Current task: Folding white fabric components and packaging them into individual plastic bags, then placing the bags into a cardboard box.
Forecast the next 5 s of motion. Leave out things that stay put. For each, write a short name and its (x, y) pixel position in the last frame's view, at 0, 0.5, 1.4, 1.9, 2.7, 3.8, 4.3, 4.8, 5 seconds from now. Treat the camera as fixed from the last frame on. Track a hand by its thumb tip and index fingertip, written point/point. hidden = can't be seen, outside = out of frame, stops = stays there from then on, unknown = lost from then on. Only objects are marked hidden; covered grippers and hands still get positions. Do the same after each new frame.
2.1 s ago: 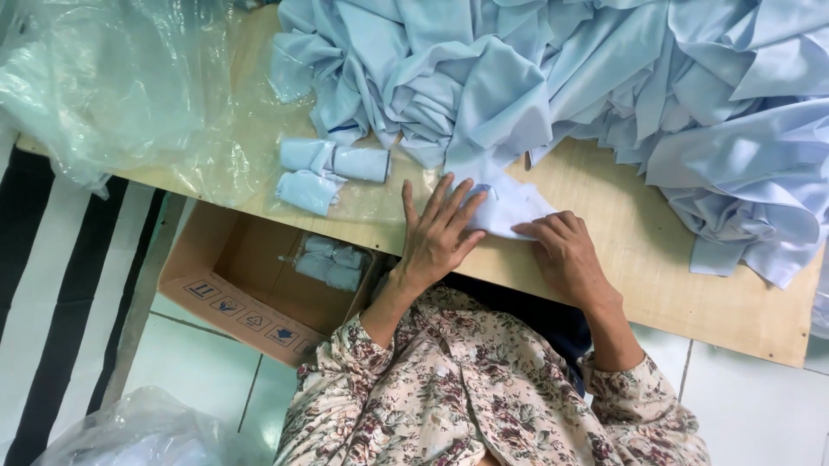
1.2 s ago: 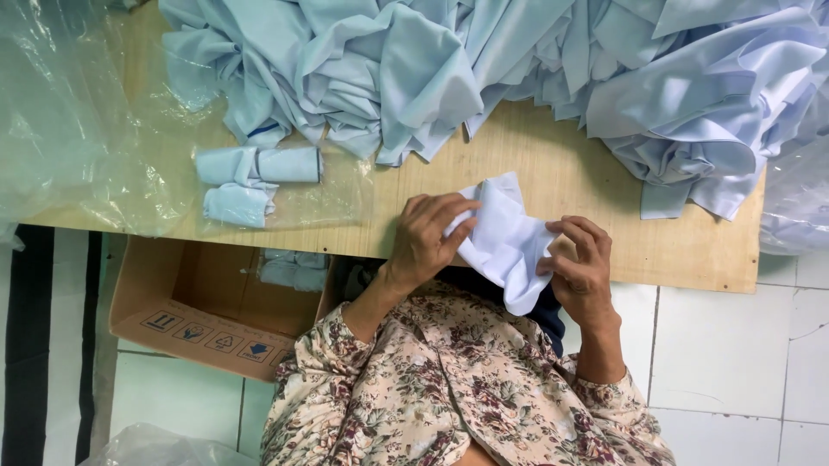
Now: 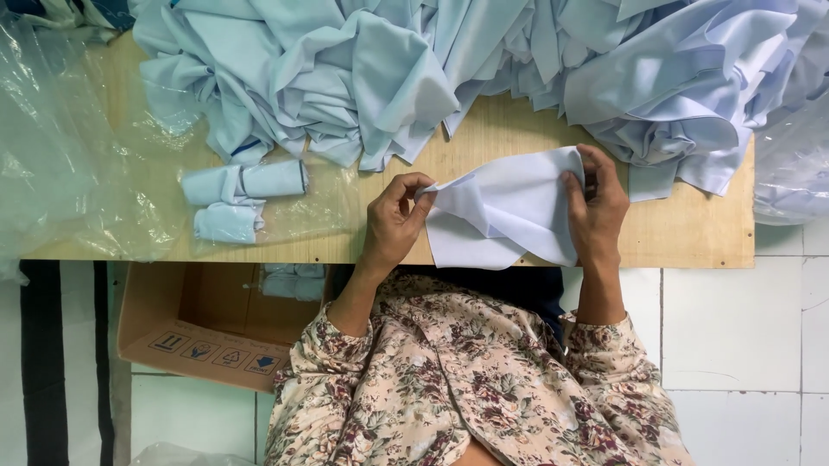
white fabric piece: (505, 208) (502, 206) (511, 226) (511, 248) (484, 215) (487, 206) (485, 193) (496, 169) (489, 196)
left hand: (434, 193)/(433, 185) (425, 193)/(433, 181) (453, 223)/(440, 215) (416, 250)/(408, 234) (427, 182)/(422, 146) (413, 165)/(418, 143) (408, 149)/(414, 122) (417, 200)/(426, 191) (420, 241)/(432, 235)
right hand: (572, 172)/(585, 147) (546, 225)/(538, 218) (555, 188)/(563, 184) (616, 239)/(615, 234) (552, 169)/(558, 182) (555, 168)/(565, 177) (564, 149)/(561, 153) (569, 195)/(565, 187) (565, 231)/(558, 224)

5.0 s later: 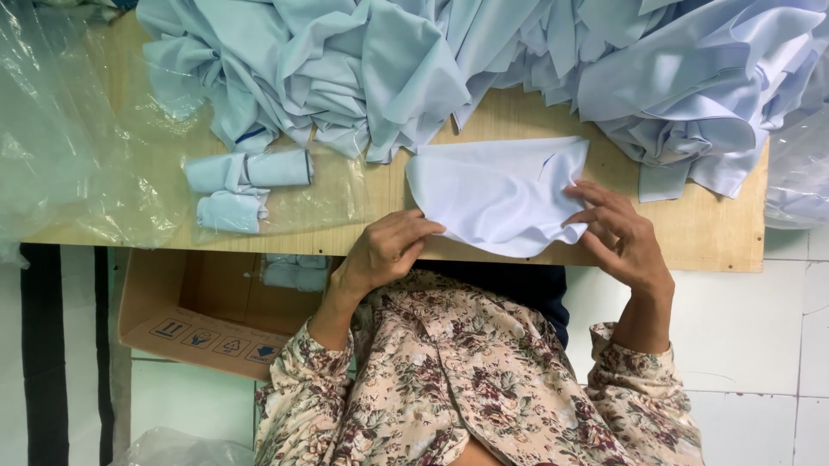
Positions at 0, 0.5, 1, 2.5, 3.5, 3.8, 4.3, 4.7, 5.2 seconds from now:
white fabric piece: (496, 194) (500, 206) (498, 208) (505, 195) (510, 197) (513, 203) (510, 225) (509, 226) (513, 238)
left hand: (424, 239)/(437, 233) (433, 182)/(439, 163) (440, 182)/(436, 181) (436, 215)/(434, 196) (438, 133)/(434, 129) (435, 170)/(444, 162) (426, 223)/(436, 221) (445, 281)/(450, 255) (441, 271)/(447, 266)
right hand: (573, 232)/(567, 224) (592, 184)/(601, 175) (582, 175)/(593, 168) (585, 214)/(587, 204) (590, 159)/(591, 152) (599, 174)/(605, 160) (604, 218)/(589, 211) (599, 259)/(576, 240) (589, 271)/(583, 263)

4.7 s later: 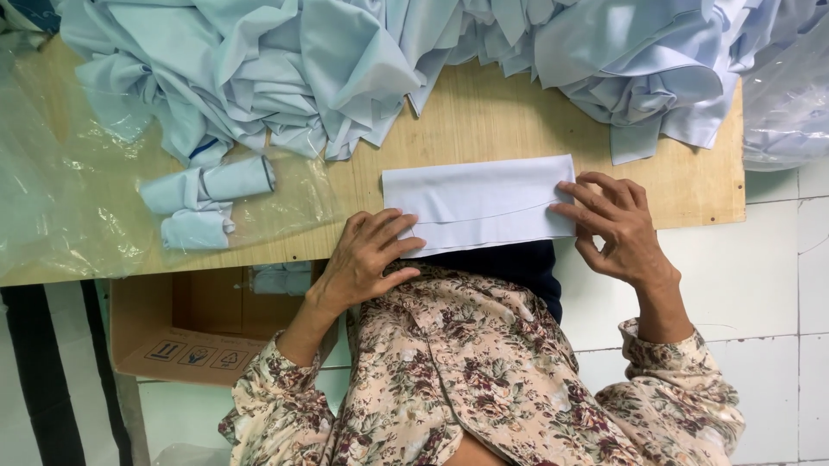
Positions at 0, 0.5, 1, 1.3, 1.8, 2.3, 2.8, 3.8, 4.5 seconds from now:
white fabric piece: (479, 205) (484, 216) (486, 205) (487, 204) (481, 198) (463, 198) (448, 199) (438, 201) (446, 199)
left hand: (420, 269)/(422, 242) (414, 260)/(420, 255) (413, 214)/(417, 207) (407, 206)/(415, 196) (525, 224)/(523, 207) (514, 222)/(514, 214) (497, 201)/(506, 187) (487, 194)/(491, 178) (474, 182)/(478, 158)
right hand: (576, 227)/(550, 211) (567, 241)/(560, 234) (575, 206)/(575, 196) (571, 202)/(583, 182) (570, 201)/(583, 198) (529, 215)/(545, 188) (506, 214)/(528, 164) (498, 216)/(505, 189) (488, 224)/(491, 190)

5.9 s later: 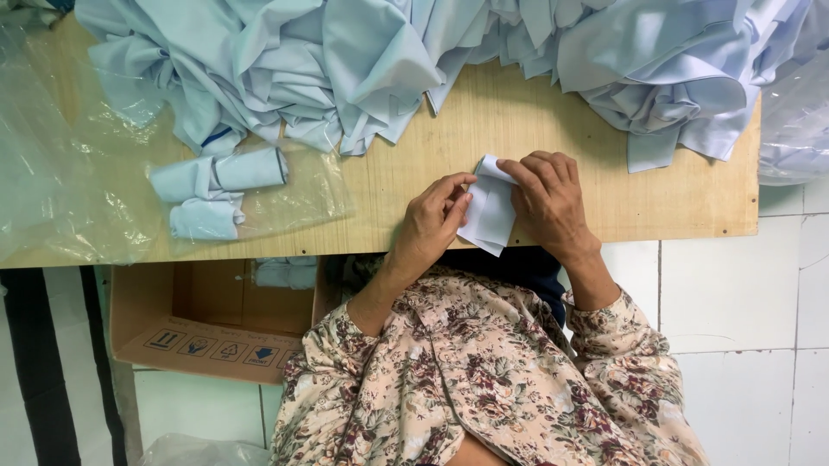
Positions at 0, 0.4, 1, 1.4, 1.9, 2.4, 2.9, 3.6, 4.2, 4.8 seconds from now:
white fabric piece: (490, 207) (489, 208) (490, 208) (492, 211) (492, 222) (492, 226) (469, 213) (420, 219) (372, 222) (325, 248)
clear plastic bag of fabric rolls: (241, 192) (241, 192) (241, 192) (241, 192) (241, 192) (241, 192) (230, 196) (281, 216) (264, 231) (265, 235)
left hand: (465, 196)/(475, 178) (479, 190)/(474, 169) (480, 191)/(483, 163) (475, 197)/(493, 179) (468, 222)/(481, 220) (478, 227)/(483, 200) (330, 201)/(297, 186) (370, 246)/(368, 241) (354, 267)/(355, 259) (359, 271)/(358, 265)
right hand: (519, 180)/(502, 159) (515, 203)/(491, 179) (507, 195)/(502, 163) (509, 203)/(504, 181) (505, 227)/(497, 221) (498, 233)/(502, 207) (485, 220)/(480, 205) (432, 216)/(437, 191) (378, 219)/(379, 196) (334, 247)/(332, 241)

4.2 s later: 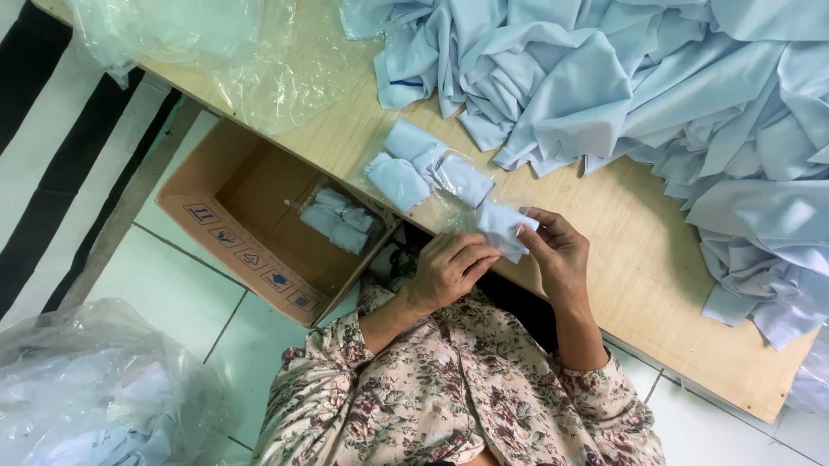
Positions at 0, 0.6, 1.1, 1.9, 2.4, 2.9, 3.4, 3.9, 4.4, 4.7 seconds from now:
white fabric piece: (505, 229) (478, 225) (457, 214) (451, 208) (450, 215) (423, 227) (301, 270) (287, 270) hidden hidden
clear plastic bag of fabric rolls: (440, 181) (440, 185) (441, 191) (445, 189) (442, 191) (424, 187) (312, 220) (297, 245) (307, 252) (305, 253)
left hand: (494, 254)/(500, 248) (501, 260)/(505, 254) (503, 264)/(508, 259) (506, 255)/(503, 238) (476, 243)/(475, 232) (397, 243)/(398, 229) (287, 242)/(294, 232) (272, 259)/(240, 262) (304, 261)/(281, 248) (292, 250)/(284, 233)
right hand: (516, 229)/(524, 213) (490, 229)/(486, 223) (472, 231)/(485, 210) (556, 230)/(546, 208) (484, 270)/(491, 244) (431, 239)/(429, 220) (313, 250)/(321, 228) (301, 255)/(286, 241) (309, 269)/(293, 260) (290, 250)/(275, 244)

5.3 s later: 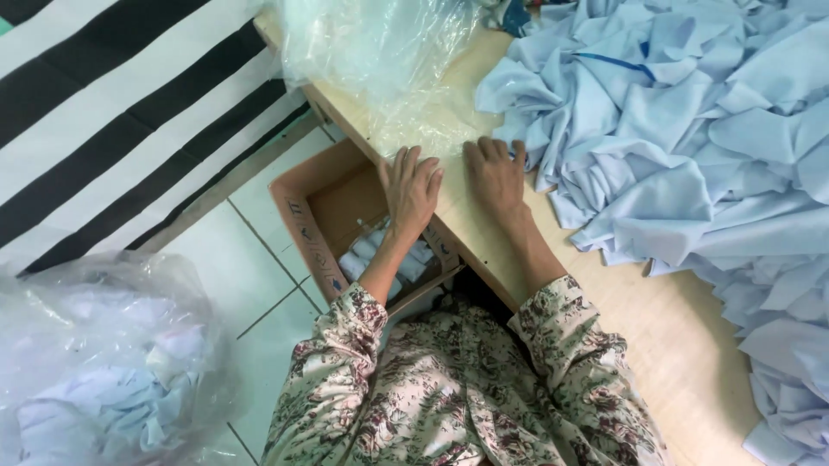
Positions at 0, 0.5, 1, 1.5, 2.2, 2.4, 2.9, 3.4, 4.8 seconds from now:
empty clear plastic bag: (425, 127) (465, 184) (475, 186) (481, 177) stops
white fabric panel: (652, 217) (652, 217) (654, 215) (612, 297) (646, 315) (669, 337) (648, 362) stops
small white fabric piece: hidden hidden hidden hidden (650, 266) (610, 248) (610, 275) (606, 265) (611, 285)
left hand: (441, 168)/(435, 159) (452, 198)/(451, 187) (462, 190)/(454, 181) (574, 273)/(594, 261) (629, 264)/(638, 265) (621, 279)/(629, 281) (652, 303)/(643, 281) (663, 310)/(688, 284) (603, 269)/(607, 259)
right hand: (471, 157)/(467, 149) (500, 241)/(504, 218) (645, 256)/(643, 238) (631, 354)/(625, 336) (714, 335)/(765, 322) (743, 388)/(757, 361) (757, 417)/(768, 419) (744, 403)/(773, 403) (714, 402)/(724, 386)

